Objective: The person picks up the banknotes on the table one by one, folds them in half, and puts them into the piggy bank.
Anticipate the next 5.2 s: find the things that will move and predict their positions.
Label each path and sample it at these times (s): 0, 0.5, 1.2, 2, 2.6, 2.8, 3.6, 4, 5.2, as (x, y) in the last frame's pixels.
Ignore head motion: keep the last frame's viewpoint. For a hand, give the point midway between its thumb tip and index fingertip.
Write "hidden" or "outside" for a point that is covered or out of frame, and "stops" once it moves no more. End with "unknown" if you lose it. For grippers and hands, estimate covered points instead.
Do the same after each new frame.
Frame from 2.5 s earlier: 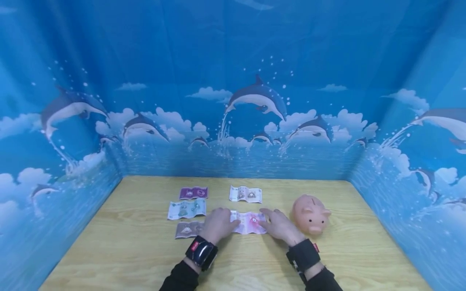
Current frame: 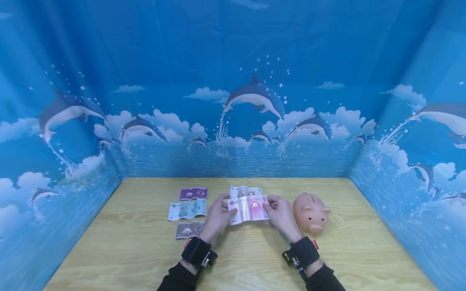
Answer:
left hand: (232, 203) (234, 207) (234, 203) (238, 200) (241, 203) (241, 203) (244, 203) (249, 205) (242, 200)
right hand: (262, 203) (262, 202) (257, 204) (255, 201) (252, 202) (250, 202) (248, 203) (249, 201) (252, 203)

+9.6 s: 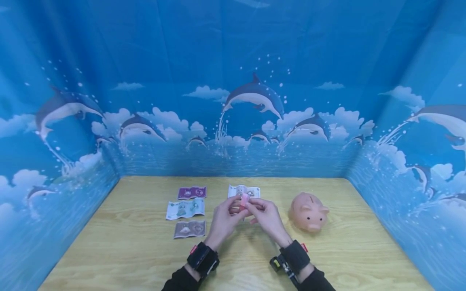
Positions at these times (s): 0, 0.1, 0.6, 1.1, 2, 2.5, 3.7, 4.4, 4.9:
pink banknote: (244, 202) (244, 202) (246, 203) (246, 205) (248, 208) (250, 206) (252, 200) (258, 201) (262, 202)
left hand: (244, 203) (245, 204) (249, 208) (247, 207) (246, 208) (246, 209) (250, 207) (256, 209) (261, 211)
right hand: (244, 203) (243, 203) (244, 205) (244, 205) (248, 206) (250, 203) (247, 202) (252, 205) (257, 208)

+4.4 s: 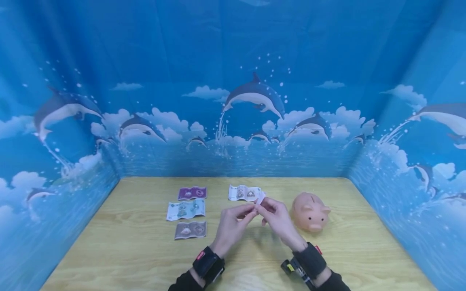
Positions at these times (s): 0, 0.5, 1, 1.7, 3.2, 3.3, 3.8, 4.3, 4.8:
pink banknote: (259, 201) (263, 202) (279, 201) (317, 190) (317, 192) (316, 192) (316, 192) (313, 192) (311, 195)
left hand: (257, 209) (262, 212) (271, 210) (281, 208) (308, 207) stops
right hand: (253, 205) (259, 209) (275, 206) (314, 190) (315, 194) (314, 194) (313, 196) (309, 197) (307, 199)

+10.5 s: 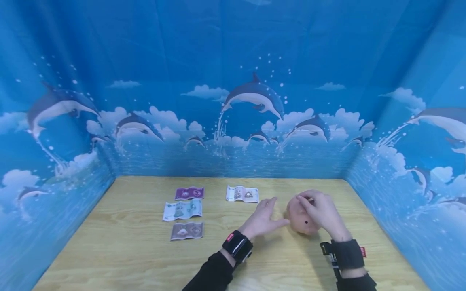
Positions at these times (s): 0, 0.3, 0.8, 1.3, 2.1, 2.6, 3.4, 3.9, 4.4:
white and light brown banknote: (242, 194) (242, 194) (242, 194) (243, 194) (244, 200) (243, 208) (243, 210) (243, 211) (245, 204)
left hand: (281, 208) (269, 207) (251, 204) (241, 209) (234, 205) (231, 215) (235, 216) (235, 212) (236, 196)
right hand: (297, 197) (282, 201) (256, 210) (244, 204) (241, 212) (244, 213) (251, 212) (250, 213) (250, 199)

